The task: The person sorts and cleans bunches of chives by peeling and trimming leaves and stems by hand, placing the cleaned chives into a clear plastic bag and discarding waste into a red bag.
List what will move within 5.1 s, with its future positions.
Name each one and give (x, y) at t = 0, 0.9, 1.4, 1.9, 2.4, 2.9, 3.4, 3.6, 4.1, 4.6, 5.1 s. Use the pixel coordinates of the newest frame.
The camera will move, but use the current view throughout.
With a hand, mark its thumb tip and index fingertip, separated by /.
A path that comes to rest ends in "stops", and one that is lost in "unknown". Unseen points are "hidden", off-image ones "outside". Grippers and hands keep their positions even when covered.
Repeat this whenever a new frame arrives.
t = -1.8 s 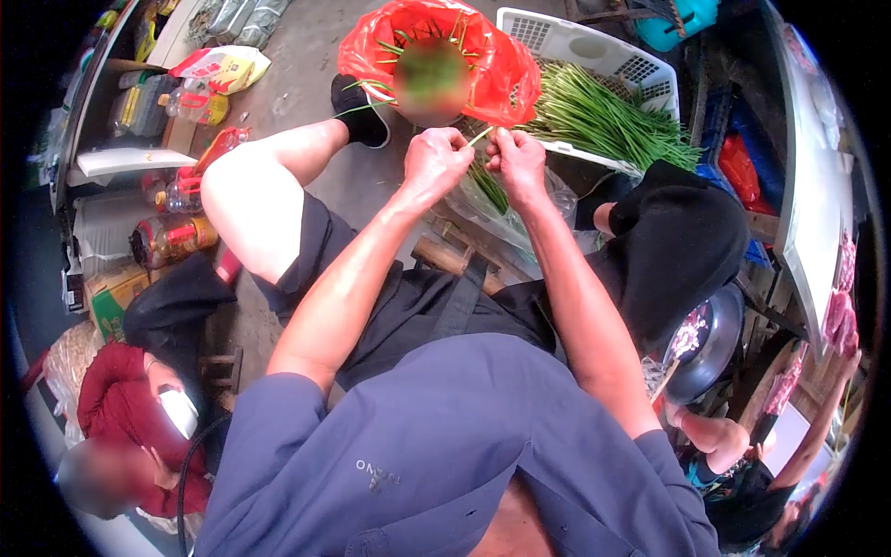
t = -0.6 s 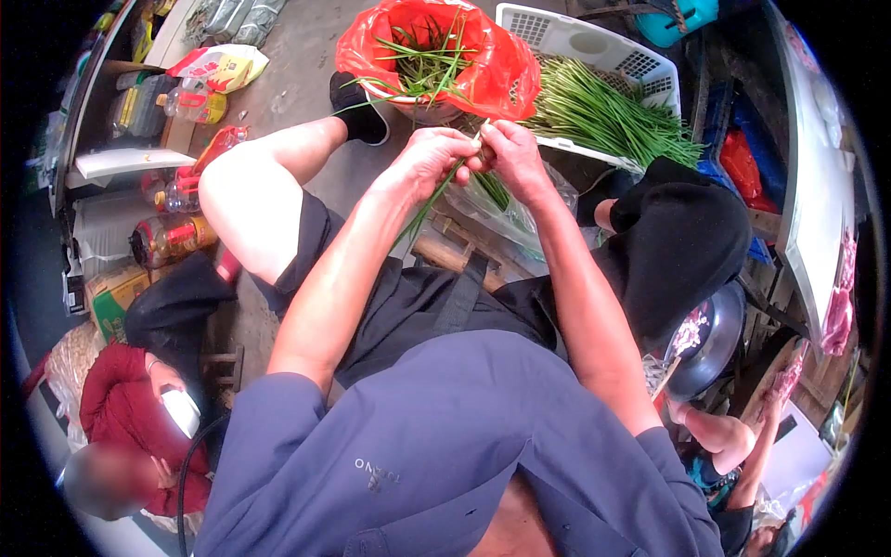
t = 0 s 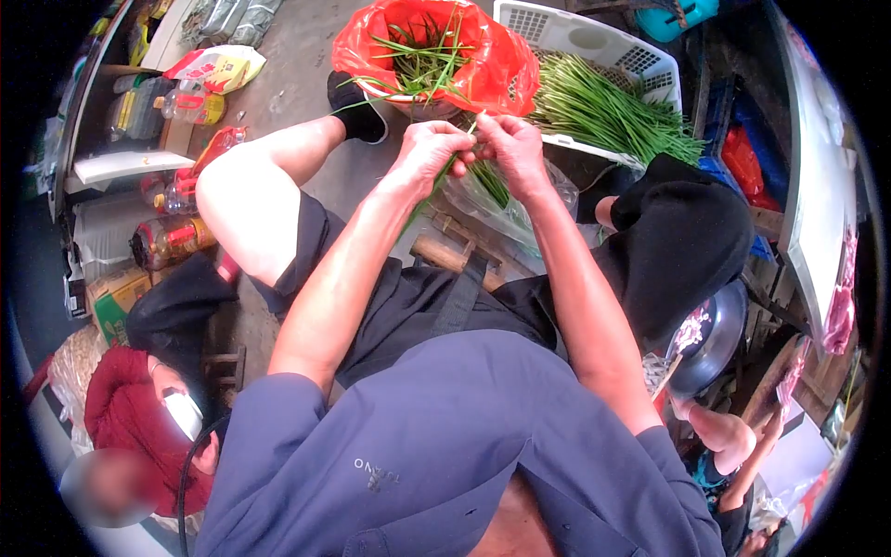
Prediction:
green chive stalk: (445, 170) (466, 139) (439, 171) (405, 119) (390, 125) (385, 115) (390, 117) (392, 119) (385, 120) (394, 122) (381, 137)
left hand: (473, 140)/(469, 144) (472, 142)/(469, 148) (466, 123)/(469, 127) (434, 65)/(441, 74) (431, 57)/(441, 68) (418, 46)/(425, 54) (421, 48)/(425, 58) (422, 49)/(428, 56) (416, 50)/(424, 58) (420, 53)/(428, 61) (421, 55)/(430, 63)
right hand: (485, 118)/(479, 128) (498, 122)/(493, 129) (481, 104)/(473, 115) (446, 42)/(441, 56) (448, 37)/(452, 52) (425, 31)/(425, 41) (428, 36)/(429, 47) (428, 35)/(432, 45) (441, 29)/(438, 39) (416, 37)/(431, 55) (422, 33)/(435, 53)

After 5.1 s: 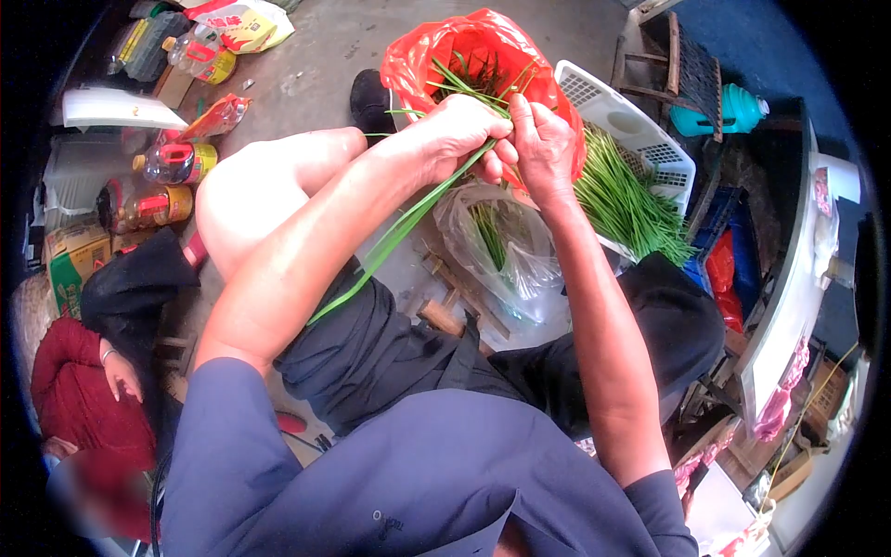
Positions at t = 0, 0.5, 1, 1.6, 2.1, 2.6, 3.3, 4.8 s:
green chive stalk: (432, 198) (414, 199) (410, 198) (427, 190) (451, 167) (506, 82) (515, 154) (458, 209)
green chive stalk: hidden hidden hidden hidden hidden hidden (515, 245) (502, 224)
left hand: (508, 127)/(513, 141) (500, 132)/(500, 148) (497, 141)/(494, 155) (495, 122)/(503, 130) (517, 101)/(513, 106) (520, 94)/(518, 99) (522, 175)/(523, 172) (532, 177)/(523, 172)
right hand: (515, 100)/(514, 124) (507, 103)/(498, 129) (509, 110)/(502, 135) (502, 234)/(507, 245) (501, 233)/(504, 236) (493, 208)/(500, 204) (534, 213)/(530, 213) (557, 166)/(552, 172)

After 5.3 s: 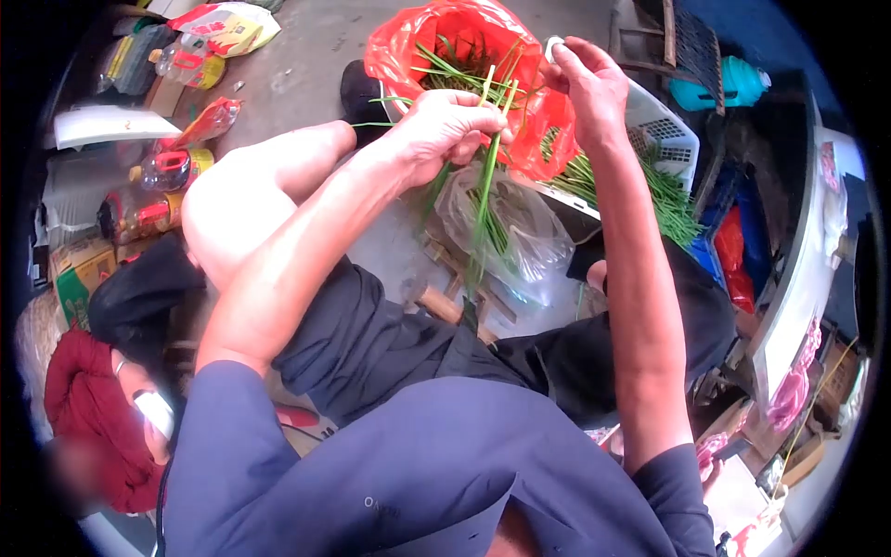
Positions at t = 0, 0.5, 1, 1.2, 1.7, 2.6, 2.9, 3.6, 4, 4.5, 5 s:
green chive stalk: (443, 175) (443, 186) (435, 192) (438, 193) (433, 195) (445, 186) (449, 182) (435, 160) (504, 80) (538, 92) (409, 201)
green chive stalk: (486, 184) (477, 200) (464, 200) (458, 207) (446, 206) (455, 206) (468, 203) hidden hidden hidden hidden
left hand: (503, 122)/(500, 123) (501, 123)/(506, 125) (501, 131)/(504, 135) (501, 131)/(507, 135) (499, 130)/(499, 134) (504, 128)/(510, 134) (500, 103)/(513, 113) (483, 60)/(486, 71) (519, 102)/(521, 108) (529, 130)/(532, 135) (503, 116)/(504, 117)
right hand: (566, 42)/(562, 43) (516, 113)/(508, 112) (514, 120)/(505, 124) (516, 118)/(509, 124) (512, 115)/(499, 126) (537, 99)/(527, 106) (521, 75)/(524, 76) (492, 209)/(494, 217) (474, 201)/(482, 195) (484, 192)/(485, 179) (511, 184)/(516, 198)

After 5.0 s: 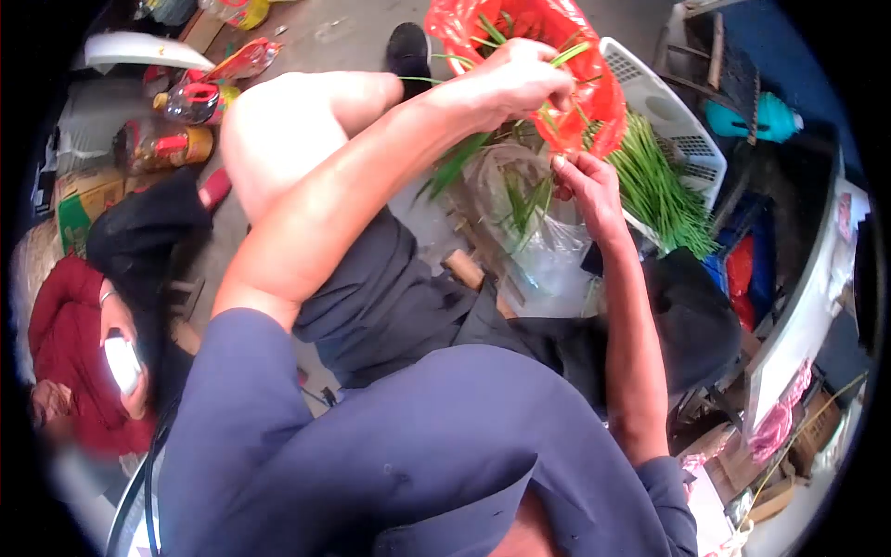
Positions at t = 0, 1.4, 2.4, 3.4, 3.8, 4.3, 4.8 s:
green chive stalk: (462, 153) (467, 164) (500, 158) (484, 160) (486, 166) (514, 141) (506, 107)
green chive stalk: (536, 198) (530, 169) (522, 172) (515, 169) (520, 168) (539, 149) hidden
left hand: (570, 91)/(570, 92) (567, 136)/(563, 132) (573, 101)/(571, 107) (569, 112)/(567, 118) (569, 113)/(571, 125) (576, 91)/(583, 105) (556, 21)/(564, 37)
right hand: (558, 160)/(559, 176) (605, 117)/(598, 121) (586, 90)/(575, 89) (578, 97)/(565, 102) (584, 99)/(572, 110) (584, 77)/(583, 75) (520, 197)/(521, 204)

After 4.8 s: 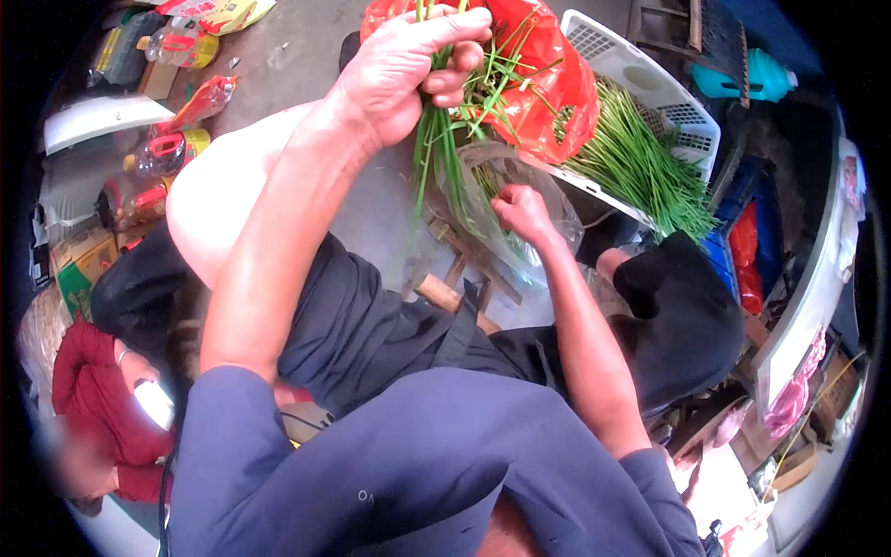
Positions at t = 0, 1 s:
green chive stalk: (432, 139) (436, 114)
left hand: (473, 19)/(489, 35) (474, 38)/(484, 34)
right hand: (495, 202)/(498, 208) (492, 174)/(497, 169)

